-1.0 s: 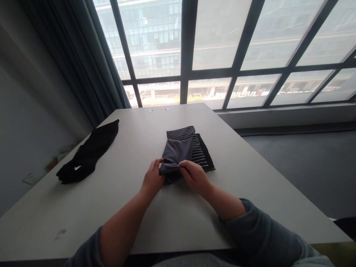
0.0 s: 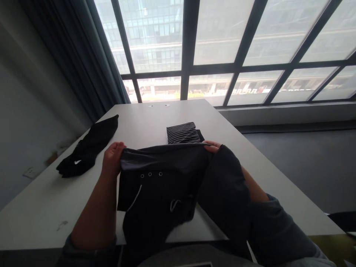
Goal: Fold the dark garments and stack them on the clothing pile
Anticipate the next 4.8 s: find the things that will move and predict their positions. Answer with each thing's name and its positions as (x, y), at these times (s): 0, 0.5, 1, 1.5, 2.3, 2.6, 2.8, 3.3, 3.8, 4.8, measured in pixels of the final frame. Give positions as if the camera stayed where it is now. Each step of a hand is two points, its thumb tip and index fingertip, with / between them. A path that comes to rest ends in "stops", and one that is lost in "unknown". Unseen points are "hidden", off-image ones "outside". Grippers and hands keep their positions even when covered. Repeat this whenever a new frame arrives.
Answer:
dark blue-gray garment with white trim: (170, 187) (177, 186) (175, 185) (178, 195) (176, 193) (180, 194) (180, 193) (172, 194) (174, 189) (122, 110)
right hand: (202, 145)/(198, 145) (202, 147)/(199, 146) (188, 168)/(186, 163) (179, 171)/(176, 170) (189, 163)/(184, 158) (180, 168)/(179, 161) (177, 171)/(177, 166) (178, 172)/(175, 166) (196, 158)/(194, 154) (189, 161)/(186, 161)

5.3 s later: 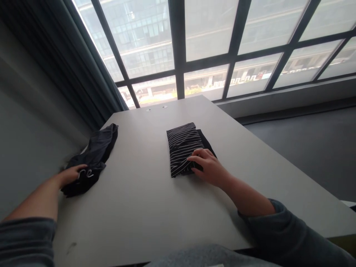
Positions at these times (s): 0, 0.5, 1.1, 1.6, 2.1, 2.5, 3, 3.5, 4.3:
dark blue-gray garment with white trim: (89, 158) (72, 184) stops
black garment with white stripes: (185, 148) (173, 155) hidden hidden (95, 150) stops
plain black garment: (206, 142) (206, 142) (206, 142) (206, 142) (206, 142) (206, 142) (206, 142) (196, 157) (169, 182)
right hand: (195, 166)/(188, 160) (181, 171)/(173, 168) (180, 168)/(176, 159) (183, 167)/(179, 164) (194, 172)/(186, 156) (196, 168)/(187, 157) (205, 165)/(195, 154) (206, 151)/(207, 144) (195, 166)/(188, 162)

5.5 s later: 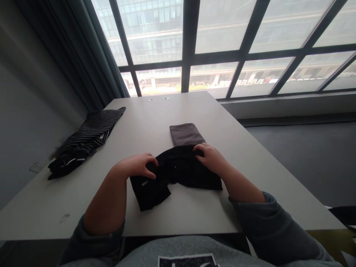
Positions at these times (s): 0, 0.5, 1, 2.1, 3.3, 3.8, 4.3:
plain black garment: (177, 169) (176, 156) (180, 173) (177, 170) (182, 175) (138, 89) hidden
left hand: (154, 175)/(157, 167) (134, 142)/(130, 150) (176, 172)/(172, 169) (149, 157)/(147, 151) (172, 182)/(181, 166) (118, 59)/(108, 49) unknown
right hand: (197, 156)/(193, 151) (213, 148)/(207, 146) (178, 168)/(178, 166) (188, 161)/(186, 161) (195, 155)/(188, 155) (203, 149)/(197, 149) (196, 154)/(191, 152)

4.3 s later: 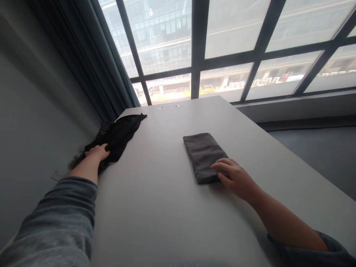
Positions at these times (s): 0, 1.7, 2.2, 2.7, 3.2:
gray garment: (206, 156) (203, 189) (203, 178) (209, 192) (203, 175)
right hand: (218, 172)/(211, 169) (221, 170)/(218, 178) (226, 158)/(225, 157) (210, 176)/(208, 171) (245, 149)/(241, 146)

